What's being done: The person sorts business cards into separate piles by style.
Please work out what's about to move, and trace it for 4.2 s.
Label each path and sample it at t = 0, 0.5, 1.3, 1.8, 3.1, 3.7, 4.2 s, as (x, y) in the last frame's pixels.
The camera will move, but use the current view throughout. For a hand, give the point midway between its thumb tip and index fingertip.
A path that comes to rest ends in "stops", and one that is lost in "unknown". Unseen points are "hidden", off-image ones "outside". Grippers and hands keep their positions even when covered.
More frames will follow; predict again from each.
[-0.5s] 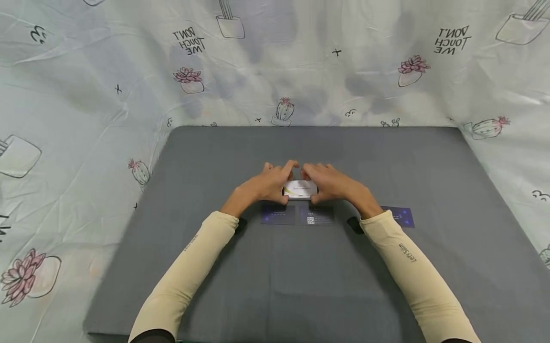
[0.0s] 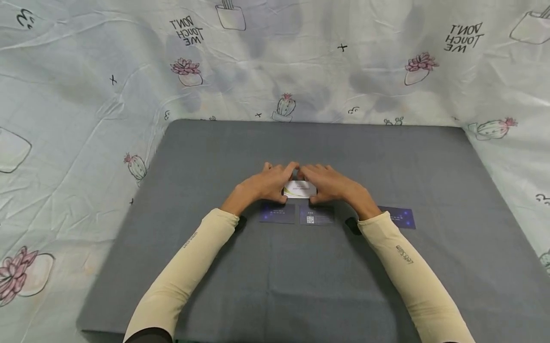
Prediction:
white business card with yellow curve: (300, 190) (289, 181) stops
purple business card: (278, 213) (278, 213) (324, 189) (336, 189) (333, 183) hidden hidden
dark business card with QR code: (316, 214) (316, 214) (316, 214) (316, 214) (332, 194) (337, 188) (338, 189)
left hand: (291, 183) (270, 199) (317, 184) (330, 184) (324, 191) (330, 185) (333, 187)
right hand: (301, 189) (286, 210) (334, 190) (343, 189) (340, 195) (344, 190) (346, 190)

